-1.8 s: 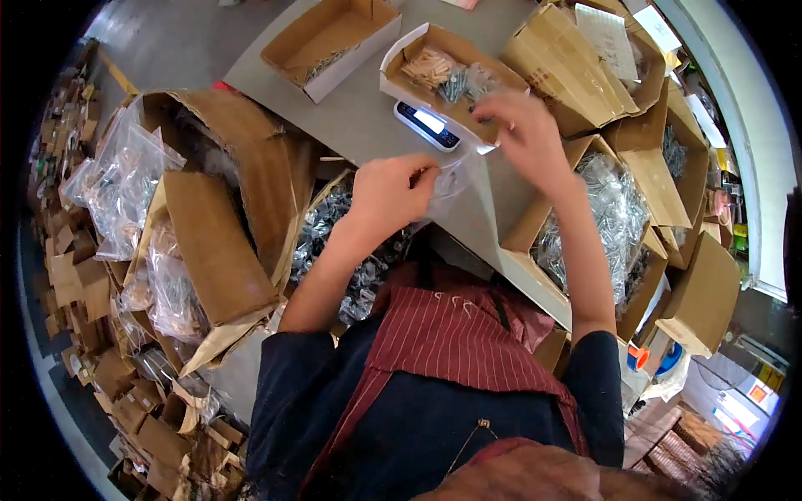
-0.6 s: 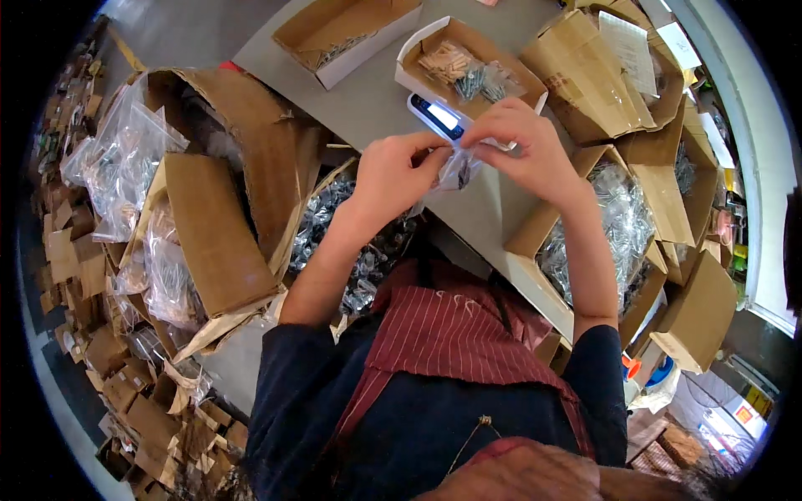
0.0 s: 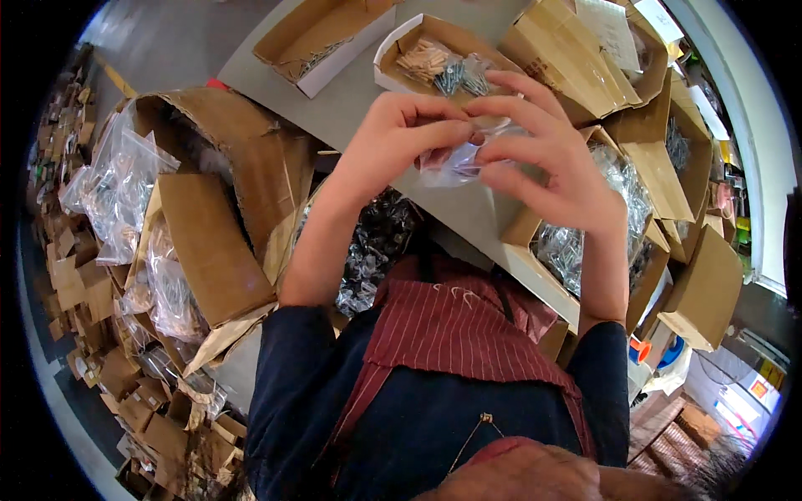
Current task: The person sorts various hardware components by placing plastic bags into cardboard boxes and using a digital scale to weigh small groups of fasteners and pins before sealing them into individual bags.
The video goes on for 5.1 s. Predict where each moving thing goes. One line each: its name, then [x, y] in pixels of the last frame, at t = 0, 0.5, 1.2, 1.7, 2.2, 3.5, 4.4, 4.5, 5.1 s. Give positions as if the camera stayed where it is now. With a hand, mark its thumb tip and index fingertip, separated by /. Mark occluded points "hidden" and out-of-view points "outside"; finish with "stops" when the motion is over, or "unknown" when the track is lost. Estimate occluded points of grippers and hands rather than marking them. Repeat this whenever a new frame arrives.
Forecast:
large clear zip bag: [461, 155] [555, 108] [538, 127] [565, 115] [546, 114] [461, 188] [488, 172] [489, 174] [488, 186]
small bag of black parts: [449, 158] [504, 150] [507, 142] [534, 138] [504, 144] hidden hidden hidden hidden
small bag of long silver screws: [476, 73] [476, 73] [476, 73] [476, 73] [476, 73] [476, 73] [503, 152] [509, 159] [476, 184]
left hand: [466, 129]/[474, 134] [441, 104]/[488, 118] [468, 140]/[474, 131] [437, 117]/[469, 124] [436, 122]/[456, 127] [452, 178]/[448, 168] [467, 165]/[464, 157] stops
right hand: [495, 164]/[494, 152] [621, 96]/[600, 93] [605, 147]/[590, 134] [640, 166]/[626, 149] [625, 156]/[610, 142] [483, 183]/[475, 174] [533, 137]/[513, 122] [533, 156]/[518, 141] [489, 110]/[492, 99]

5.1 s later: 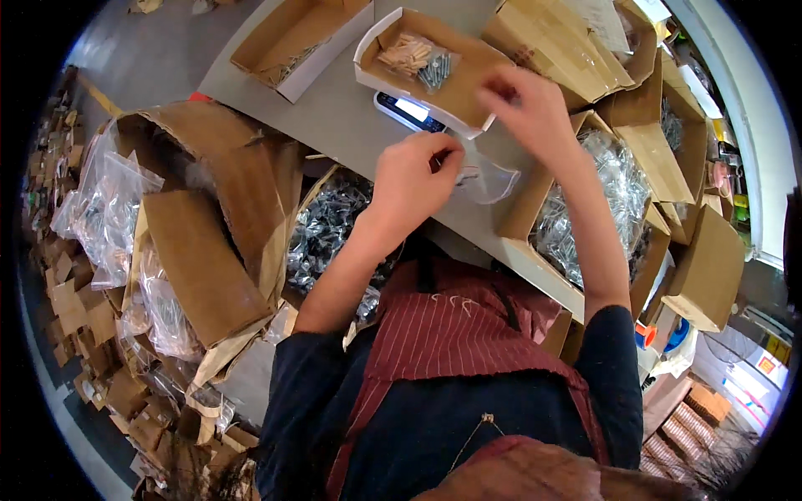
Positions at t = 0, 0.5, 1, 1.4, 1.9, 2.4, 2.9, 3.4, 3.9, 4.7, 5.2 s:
large clear zip bag: [484, 179] [470, 168] [455, 162] [454, 167] [455, 176] [449, 163] [443, 171] [446, 165] [456, 163] [449, 157] [453, 168]
small bag of bluish screws: [435, 70] [451, 62] [480, 153] [445, 168] [441, 169] hidden hidden hidden hidden hidden hidden
small bag of wooden dowels: [406, 55] [406, 55] [406, 55] [406, 55] [445, 46] [466, 144] [437, 168] [441, 170] [450, 165] [446, 159] [448, 171]
tiny bag of dark pins: hidden hidden hidden hidden [412, 63] [412, 63] [412, 63] [421, 68] [415, 93] [459, 134] [444, 179]
left hand: [460, 156]/[458, 147] [443, 150]/[440, 147] [443, 135]/[441, 133] [436, 144]/[437, 139] [434, 152]/[436, 149] [432, 134]/[435, 129] [420, 140]/[421, 131] [421, 149]/[423, 142] [436, 144]/[436, 140] [430, 134]/[428, 125] [427, 144]/[431, 133]
right hand: [480, 101]/[483, 89] [450, 72]/[466, 61] [523, 157]/[506, 139] [451, 109]/[437, 95] [450, 53]/[454, 48] [498, 150]/[483, 124] [435, 136]/[439, 132] [426, 69]/[425, 65] [425, 100]/[409, 84] [487, 131]/[475, 103] [498, 180]/[495, 168]

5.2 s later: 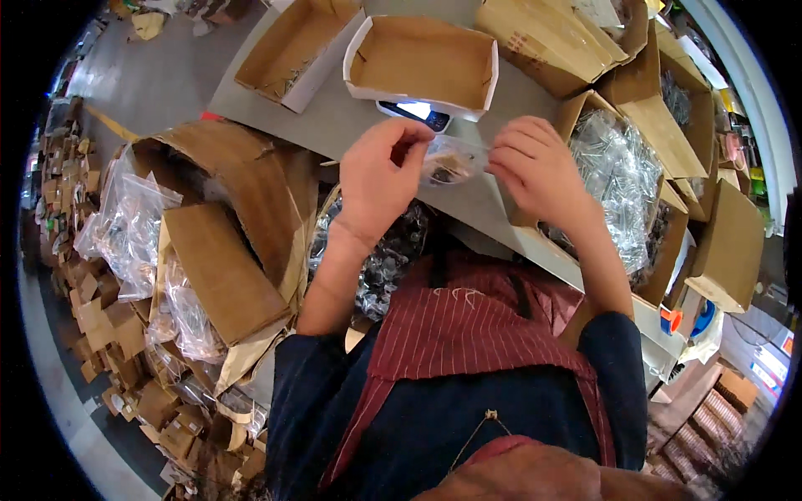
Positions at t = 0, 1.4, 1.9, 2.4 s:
large clear zip bag: [451, 163] [439, 180] [435, 204] [314, 266]
left hand: [422, 143]/[425, 131] [427, 167]/[427, 161] [402, 186]/[402, 184] [281, 264]/[277, 254]
right hand: [498, 171]/[493, 159] [450, 173]/[446, 159] [460, 190]/[457, 180] [367, 226]/[341, 223]

